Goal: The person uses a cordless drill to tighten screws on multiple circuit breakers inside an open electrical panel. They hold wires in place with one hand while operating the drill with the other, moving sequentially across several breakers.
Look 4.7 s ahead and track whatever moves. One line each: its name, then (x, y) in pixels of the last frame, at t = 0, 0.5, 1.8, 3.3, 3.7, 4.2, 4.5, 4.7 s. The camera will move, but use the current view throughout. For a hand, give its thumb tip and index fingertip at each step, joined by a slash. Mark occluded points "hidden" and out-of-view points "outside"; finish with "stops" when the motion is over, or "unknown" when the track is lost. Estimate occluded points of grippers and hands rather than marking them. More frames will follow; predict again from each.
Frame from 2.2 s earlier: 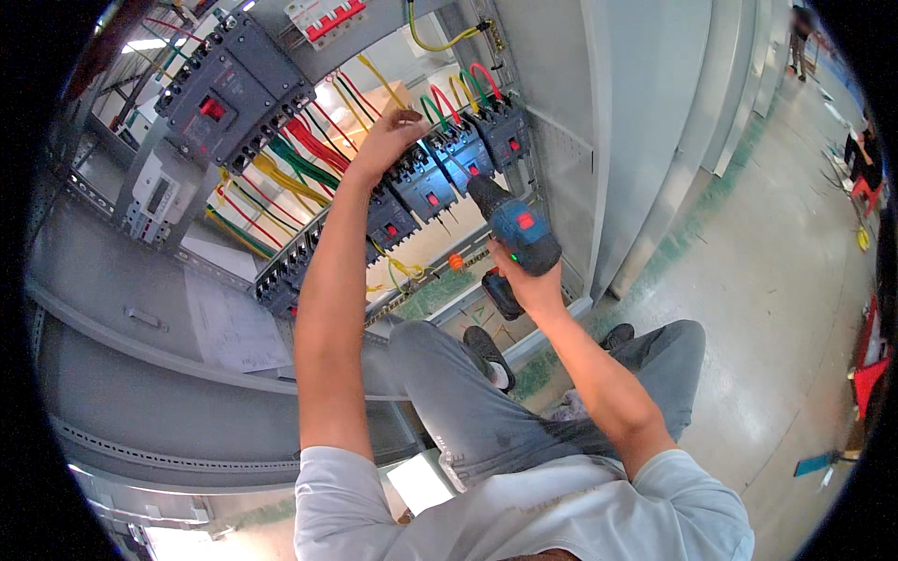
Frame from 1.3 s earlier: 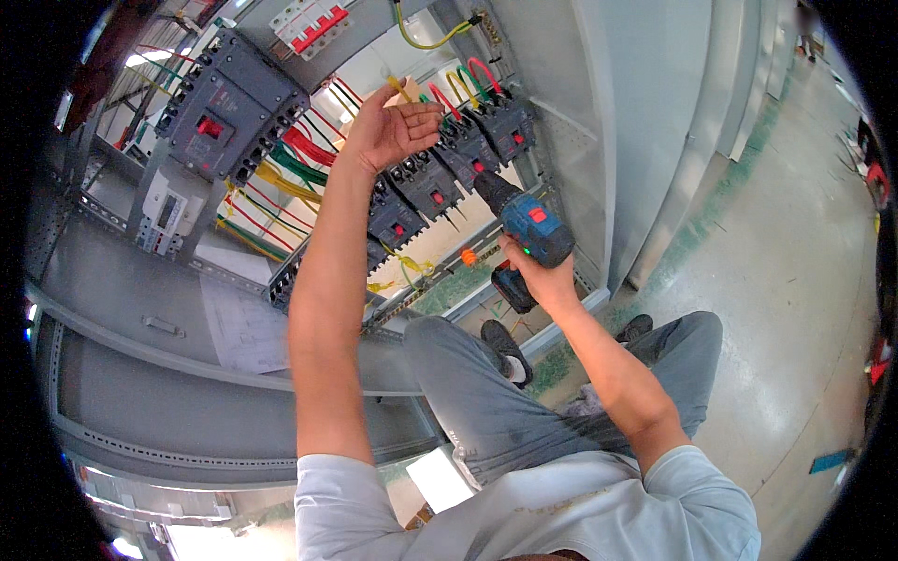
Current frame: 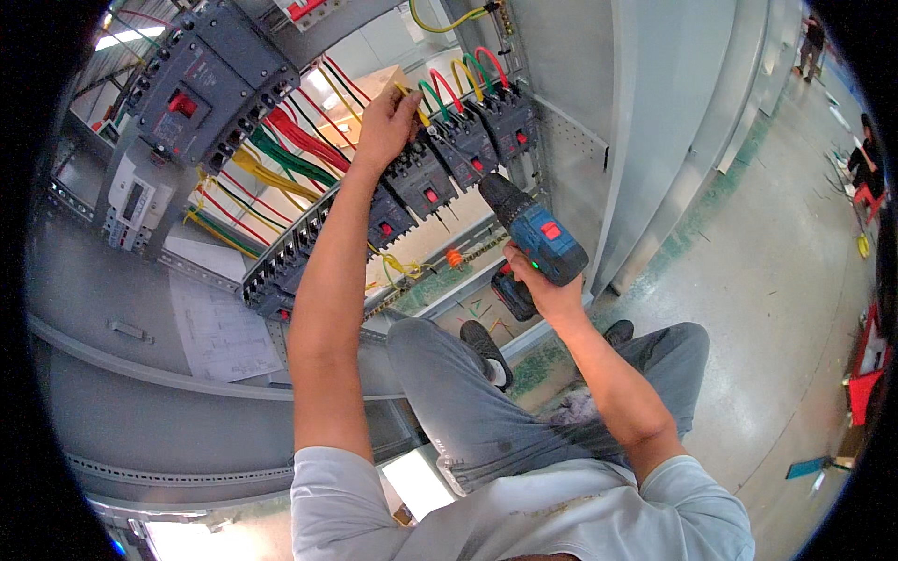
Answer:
blue and black cordless drill: (537, 236) (535, 181) (540, 206) (536, 227) (526, 229) (524, 223) (518, 222) (506, 225)
left hand: (420, 94)/(415, 106) (426, 91)/(424, 106) (431, 99)/(426, 108) (435, 120)/(422, 111) stops
right hand: (510, 257)/(514, 243) (526, 222)/(536, 181) (516, 235)/(524, 215) (515, 250)/(527, 209) (512, 254)/(523, 208) (513, 256)/(521, 221) (505, 250)/(514, 231) (502, 249)/(510, 219)

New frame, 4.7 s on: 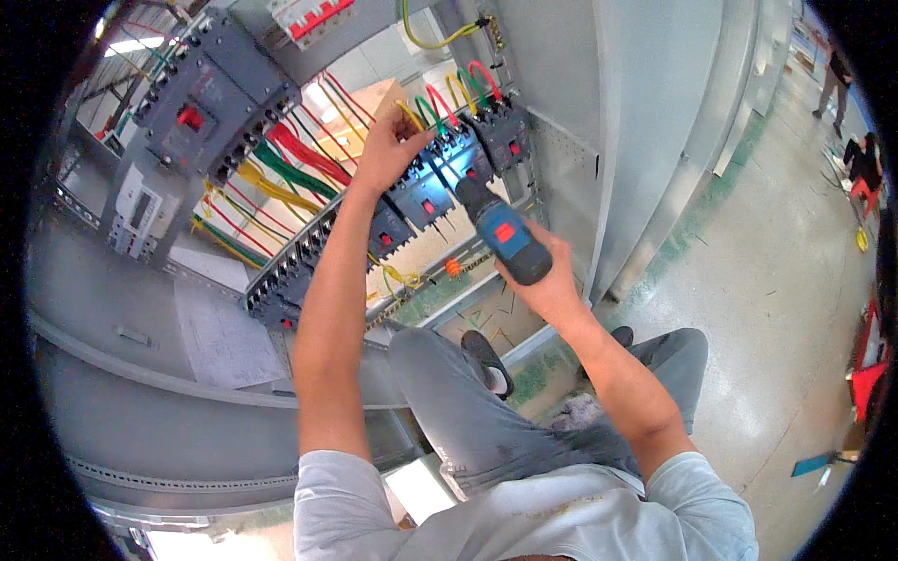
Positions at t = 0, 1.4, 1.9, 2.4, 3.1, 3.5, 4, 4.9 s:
blue and black cordless drill: (502, 233) (501, 233) (502, 238) (499, 240) (552, 274) (590, 321) (582, 317) (567, 312)
yellow wire with ring lug: (408, 112) (423, 108) (423, 112) (426, 116) (411, 123) stops
left hand: (434, 134)/(419, 130) (447, 126)/(433, 112) (443, 128)/(431, 121) (432, 109)/(424, 116) (438, 99)/(427, 94) (426, 91)/(423, 90) (415, 108)/(413, 104) (315, 115)/(323, 112)
right hand: (499, 256)/(506, 227) (498, 252)/(505, 201) (500, 259)/(504, 208) (496, 260)/(501, 208) (539, 298)/(552, 252) (578, 343)/(584, 331) (574, 337)/(578, 332) (550, 345)/(555, 333)

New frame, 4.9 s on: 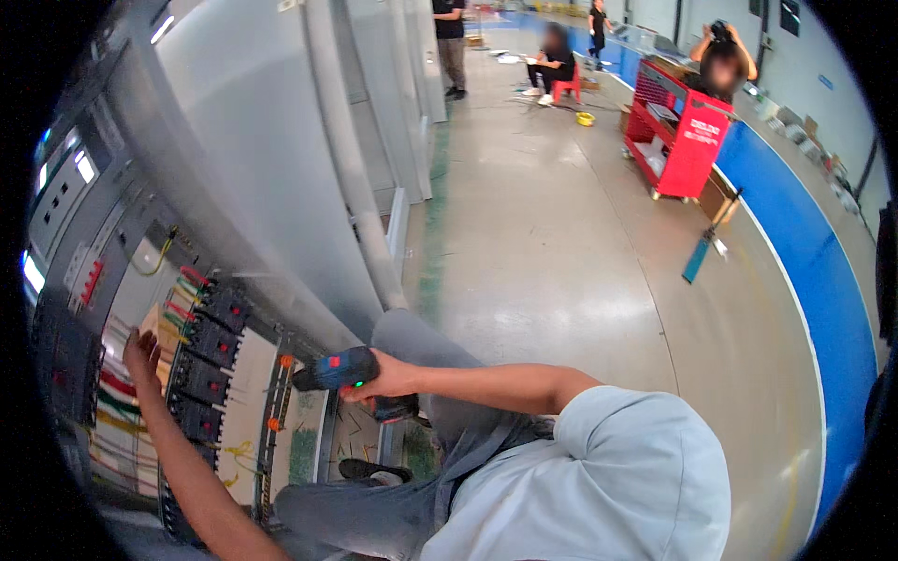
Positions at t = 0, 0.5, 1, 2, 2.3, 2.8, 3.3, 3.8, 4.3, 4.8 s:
blue and black cordless drill: (344, 372) (329, 395) (345, 379) (322, 395) (328, 391) (332, 387) (307, 360) (275, 353) (276, 353) (279, 361)
left hand: (133, 329)/(137, 325) (132, 325)/(147, 349) (153, 296)/(168, 306) (155, 298)/(163, 305) (177, 305)/(180, 312) (194, 318)/(181, 312) (187, 316)/(190, 324) (193, 316)/(201, 329) stops
right hand: (349, 400)/(350, 391) (332, 421)/(333, 410) (346, 403)/(346, 396) (326, 419)/(321, 411) (331, 415)/(326, 406) (335, 414)/(330, 404) (306, 389)/(297, 367) (275, 378)/(264, 339) (274, 376)/(260, 334) (279, 381)/(264, 340)

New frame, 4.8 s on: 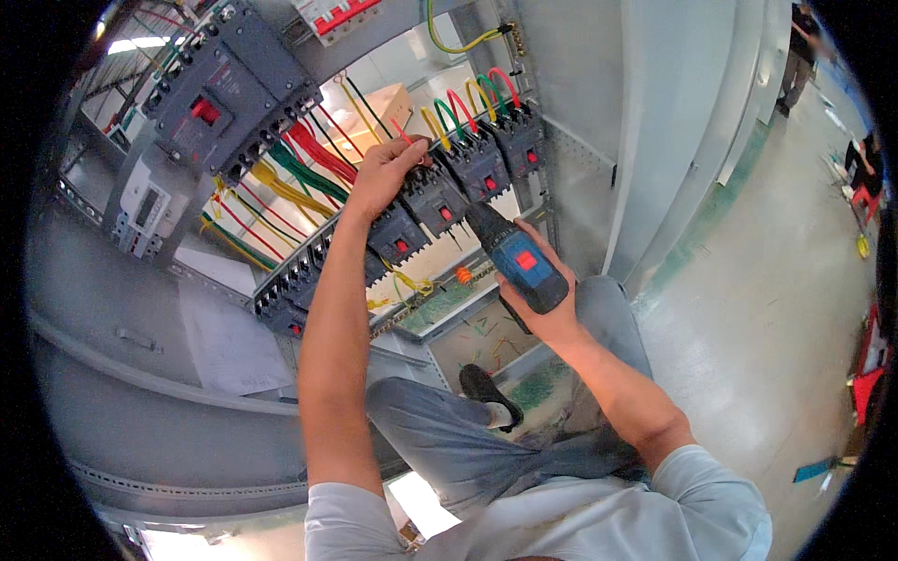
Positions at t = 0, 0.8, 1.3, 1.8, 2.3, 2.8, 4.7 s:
blue and black cordless drill: (521, 261) (544, 259) (536, 255) (525, 231) (525, 239) (521, 266) (555, 254)
left hand: (423, 143)/(427, 158) (413, 142)/(431, 145) (424, 145)/(435, 146) (422, 139)/(436, 148) (431, 141)/(430, 150) (433, 145)/(432, 152) (347, 159)/(342, 151)
right hand: (503, 282)/(518, 226) (516, 281)/(536, 224) (511, 277)/(532, 215) (511, 265)/(518, 193) (515, 268)/(521, 199) (511, 282)/(522, 229) (534, 281)/(536, 269)

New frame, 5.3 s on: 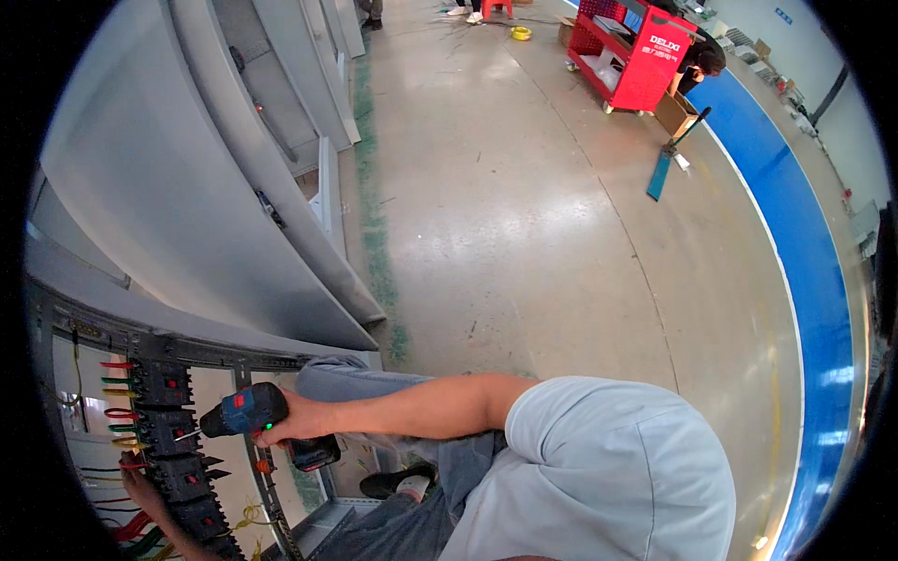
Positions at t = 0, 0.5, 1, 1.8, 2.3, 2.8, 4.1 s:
blue and black cordless drill: (253, 411) (267, 377) (261, 383) (266, 379) (269, 383) (274, 386) (272, 401)
left hand: (128, 460)/(121, 451) (123, 417)/(127, 417) (124, 414)/(135, 423) (118, 370)/(126, 371) (137, 384)/(143, 373) (107, 336)/(128, 353) (87, 433)/(106, 429)
right hand: (262, 448)/(253, 425) (271, 415)/(268, 403) (267, 417)/(264, 408) (272, 415)/(261, 401) (279, 418)/(269, 402) (283, 422)/(272, 410) (289, 435)/(275, 422)

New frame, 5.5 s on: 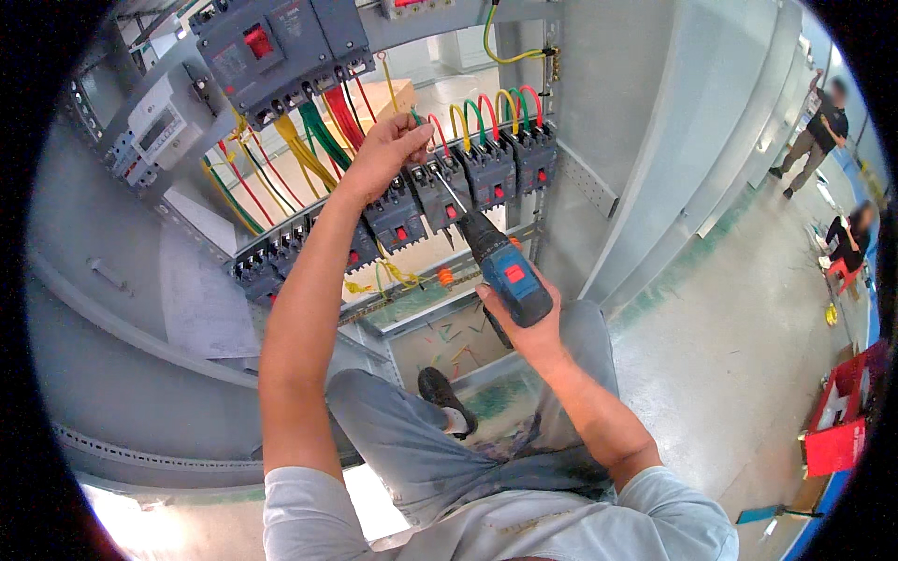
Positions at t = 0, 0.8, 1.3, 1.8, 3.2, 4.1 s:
blue and black cordless drill: (508, 272) (501, 270) (497, 278) (495, 286) (508, 277) (500, 280)
left hand: (430, 125)/(427, 134) (431, 139)/(424, 147) (430, 148)/(423, 159) (427, 146)/(427, 166) (437, 151)/(429, 163) (435, 156)/(426, 164)
right hand: (482, 293)/(502, 255) (475, 289)/(507, 233) (474, 294)/(503, 242) (474, 297)/(505, 249) (488, 294)/(515, 236) (482, 296)/(493, 263)

